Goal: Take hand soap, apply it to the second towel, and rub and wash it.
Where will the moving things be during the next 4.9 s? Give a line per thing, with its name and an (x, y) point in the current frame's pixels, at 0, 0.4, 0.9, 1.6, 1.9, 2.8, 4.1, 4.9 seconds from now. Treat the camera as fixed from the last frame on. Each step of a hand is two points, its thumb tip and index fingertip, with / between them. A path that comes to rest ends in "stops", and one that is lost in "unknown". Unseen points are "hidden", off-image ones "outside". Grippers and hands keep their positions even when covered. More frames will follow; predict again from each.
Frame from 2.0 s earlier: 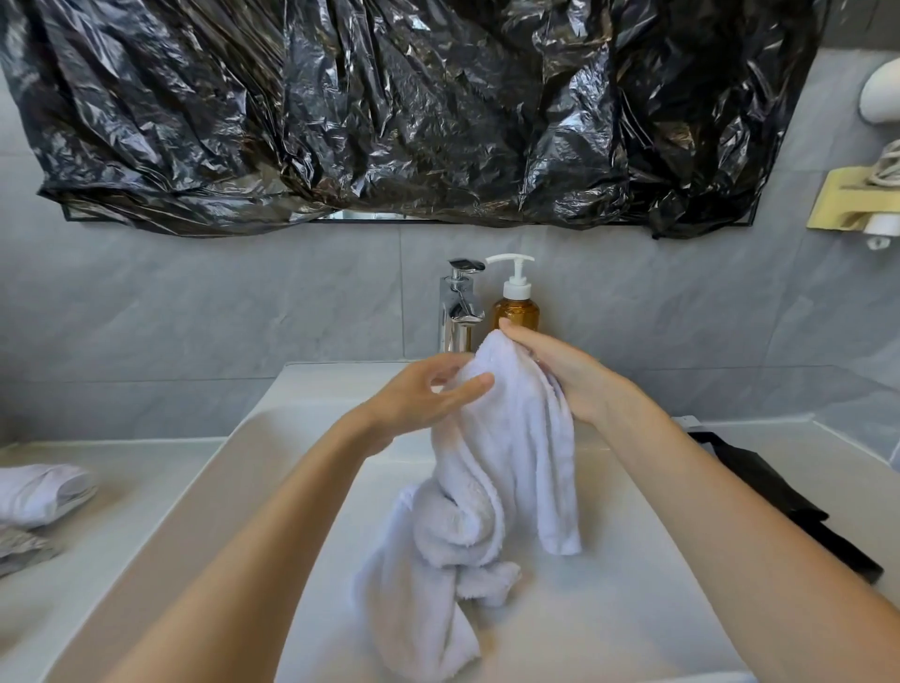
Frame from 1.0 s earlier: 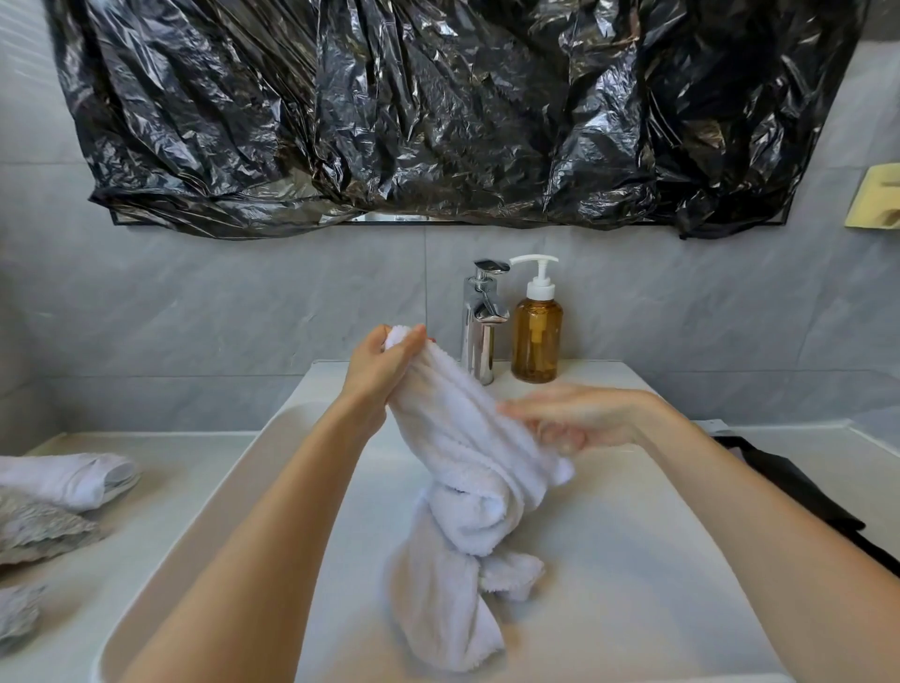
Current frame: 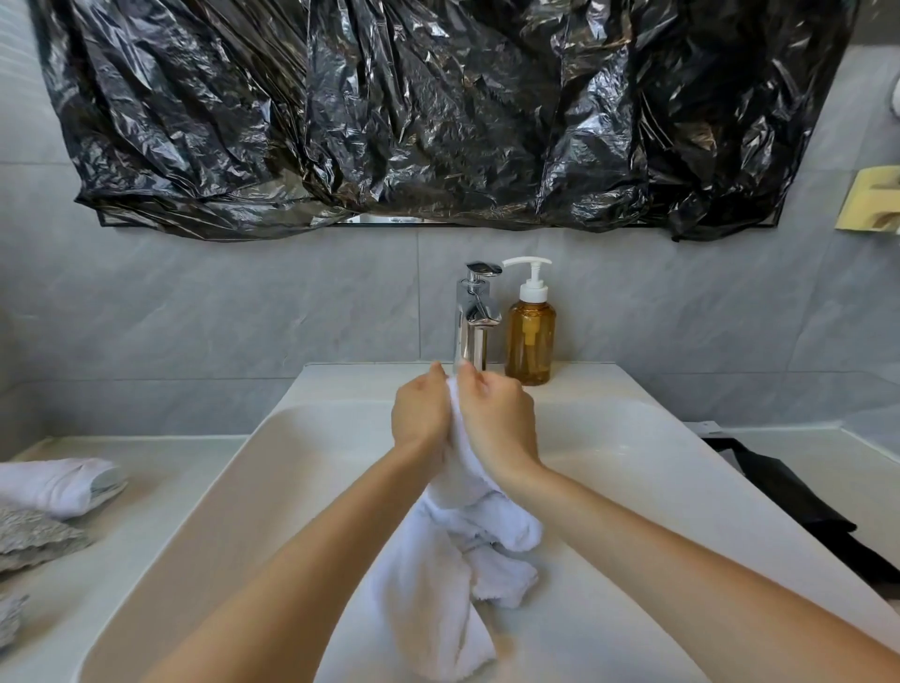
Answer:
white towel with orange lettering: (457, 514) (466, 512) (463, 518) (469, 504) (467, 495) (471, 428) (474, 384) (485, 461)
left hand: (438, 362)/(458, 392) (432, 372)/(449, 399) (455, 382)/(463, 406) (499, 372)/(496, 420) (485, 380)/(474, 389) (391, 410)/(352, 379) (432, 313)/(406, 317) (454, 374)/(458, 392)
right hand: (466, 358)/(456, 402) (474, 367)/(462, 399) (484, 363)/(468, 393) (486, 347)/(491, 370) (504, 389)/(489, 427) (493, 401)/(484, 396) (521, 284)/(539, 285) (517, 377)/(504, 400)

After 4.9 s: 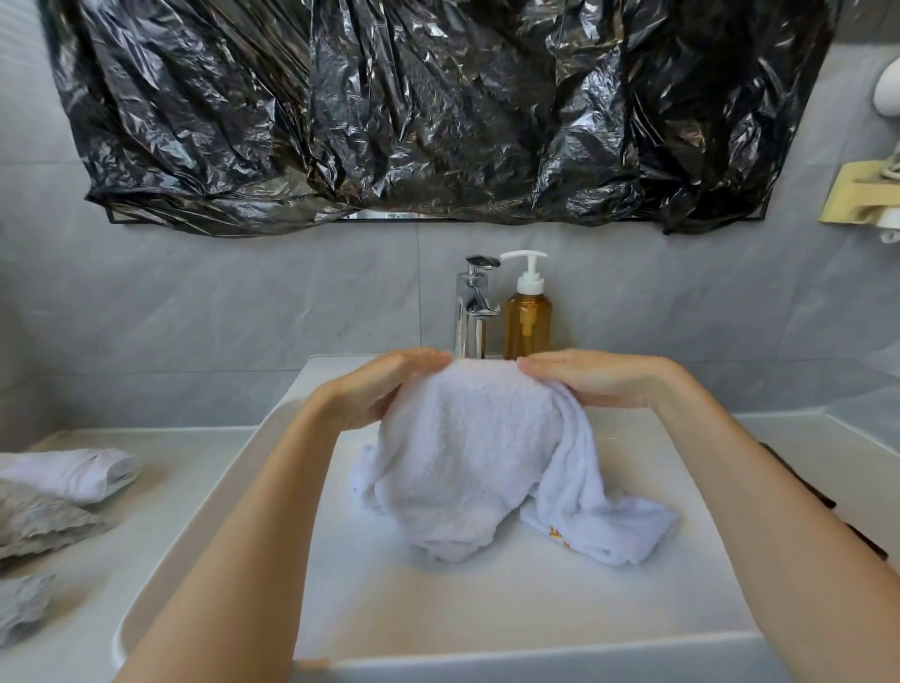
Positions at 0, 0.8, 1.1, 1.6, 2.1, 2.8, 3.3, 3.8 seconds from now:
white towel with orange lettering: (485, 444) (465, 483) (478, 483) (470, 484) (487, 479) (485, 484) (475, 480) (484, 464)
left hand: (455, 362)/(459, 379) (452, 363)/(463, 374) (467, 364)/(482, 379) (450, 374)/(467, 390) (463, 368)/(487, 382) (464, 366)/(485, 383) (452, 365)/(465, 383) (467, 348)/(479, 367)
right hand: (515, 364)/(503, 387) (480, 361)/(467, 391) (503, 358)/(484, 381) (490, 365)/(475, 387) (505, 344)/(486, 367) (500, 348)/(482, 369) (485, 345)/(467, 371) (490, 335)/(473, 362)

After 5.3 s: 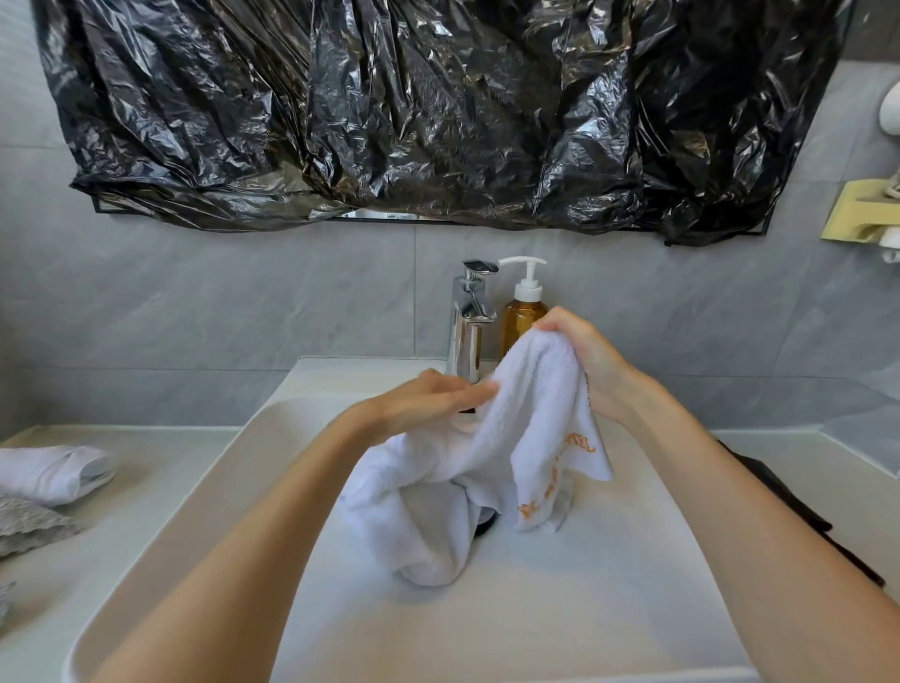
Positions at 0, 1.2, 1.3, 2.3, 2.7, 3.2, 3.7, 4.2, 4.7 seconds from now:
white towel with orange lettering: (478, 448) (463, 505) (459, 501) (455, 490) (462, 495) (462, 494) (463, 509) (465, 452) (454, 443)
left hand: (501, 378)/(491, 417) (449, 370)/(473, 391) (448, 366)/(468, 388) (434, 362)/(448, 379) (448, 364)/(470, 382) (454, 361)/(467, 379) (455, 367)/(478, 384) (452, 330)/(455, 361) (399, 303)/(380, 342)
right hand: (525, 327)/(536, 348) (467, 358)/(450, 384) (479, 363)/(456, 383) (462, 361)/(444, 392) (470, 358)/(456, 383) (486, 348)/(470, 379) (481, 353)/(470, 376) (490, 343)/(505, 356) (487, 392)/(490, 404)

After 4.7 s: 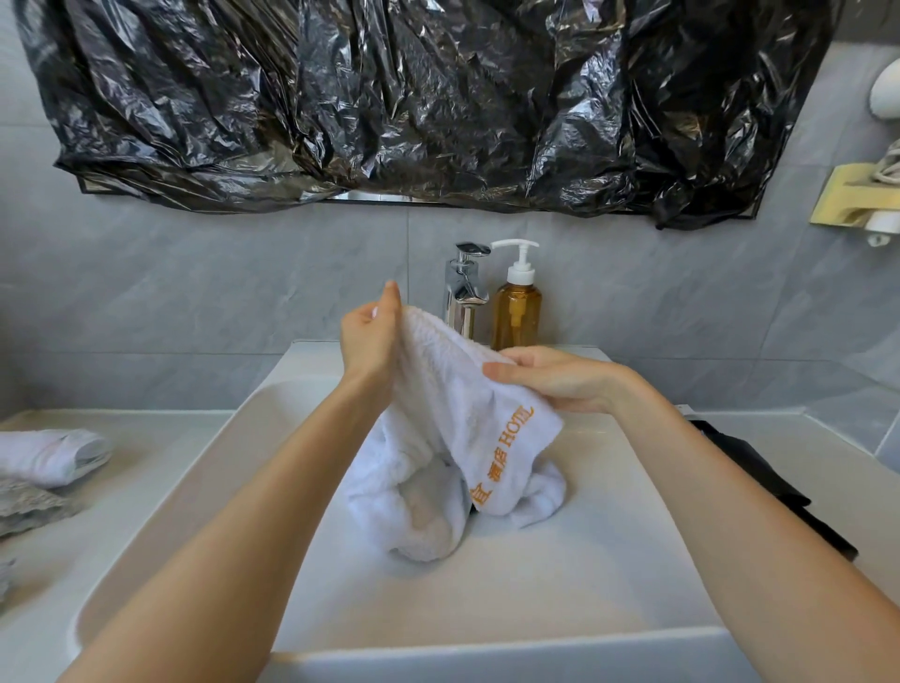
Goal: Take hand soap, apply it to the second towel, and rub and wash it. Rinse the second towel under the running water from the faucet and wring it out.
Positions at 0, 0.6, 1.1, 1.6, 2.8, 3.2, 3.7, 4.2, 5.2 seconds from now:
white towel with orange lettering: (447, 423) (453, 473) (458, 446) (454, 452) (472, 430) (486, 425) (488, 425) (483, 425) (466, 440)
amber soap pump bottle: (517, 313) (517, 313) (517, 313) (517, 313) (540, 329) (548, 323) (554, 324) (548, 323) (533, 312)
left hand: (392, 285)/(374, 323) (438, 358)/(456, 374) (474, 326)/(477, 362) (467, 371)/(467, 373) (472, 328)/(489, 348) (496, 321)/(514, 330) (514, 331)/(526, 332) (506, 335)/(516, 333) (464, 364)/(475, 365)
right hand: (480, 372)/(482, 385) (464, 325)/(458, 360) (492, 333)/(502, 365) (520, 330)/(531, 328) (519, 311)/(556, 259) (514, 302)/(557, 257) (520, 300)/(554, 266) (517, 305)/(550, 256) (553, 277)/(552, 280)

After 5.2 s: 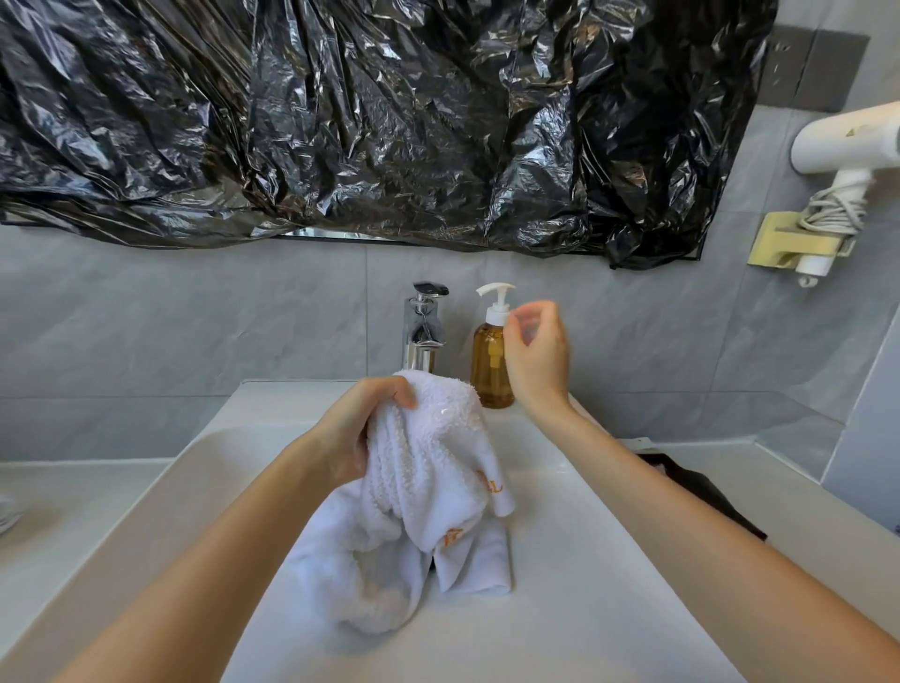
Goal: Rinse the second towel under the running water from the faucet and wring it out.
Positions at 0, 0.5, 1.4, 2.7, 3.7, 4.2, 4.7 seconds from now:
white towel with orange lettering: (422, 493) (410, 488) (414, 520) (410, 526) (418, 495) (411, 539) (410, 532)
left hand: (420, 411)/(432, 410) (377, 382)/(374, 399) (391, 416)/(398, 432) (395, 395)/(404, 413) (458, 377)/(451, 419) (415, 397)/(435, 422) (400, 396)/(410, 412)
right hand: (511, 317)/(511, 320) (444, 364)/(465, 393) (417, 402)/(404, 423) (428, 388)/(412, 413) (496, 341)/(494, 381) (444, 381)/(424, 411) (438, 390)/(414, 413)

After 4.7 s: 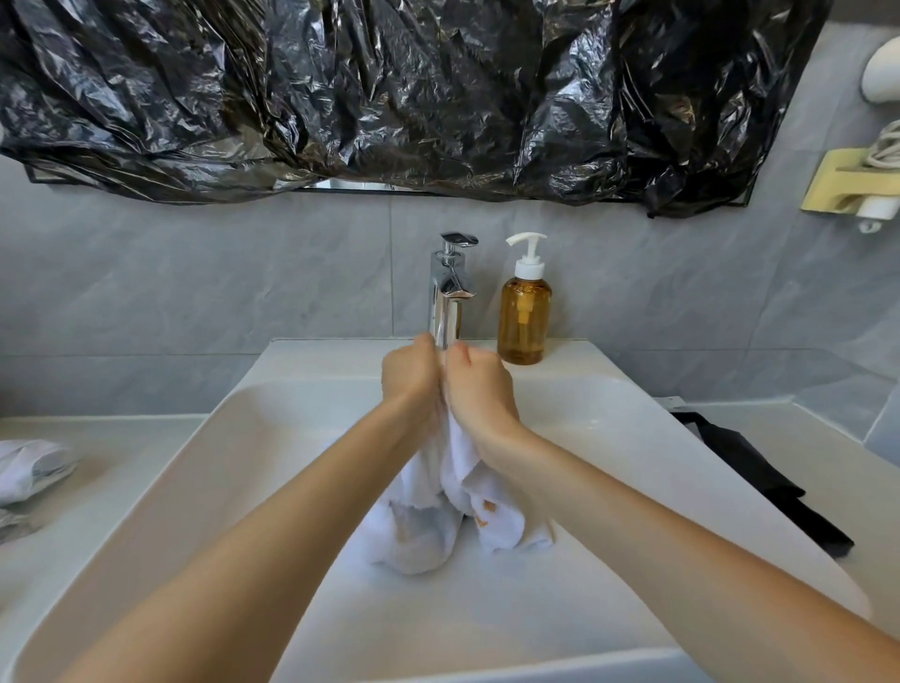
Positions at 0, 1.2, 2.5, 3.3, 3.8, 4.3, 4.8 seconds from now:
white towel with orange lettering: (443, 482) (410, 458) (435, 475) (446, 455) (442, 441) (456, 458) (453, 442)
left hand: (430, 350)/(441, 365) (416, 348)/(424, 375) (420, 361)/(439, 378) (454, 395)/(437, 395) (417, 393)/(405, 388) (458, 348)/(480, 379) (455, 325)/(446, 357)
right hand: (468, 344)/(444, 367) (452, 439)/(455, 429) (455, 344)/(453, 381) (504, 351)/(507, 363) (478, 364)/(496, 387) (464, 328)/(475, 356) (467, 320)/(499, 370)

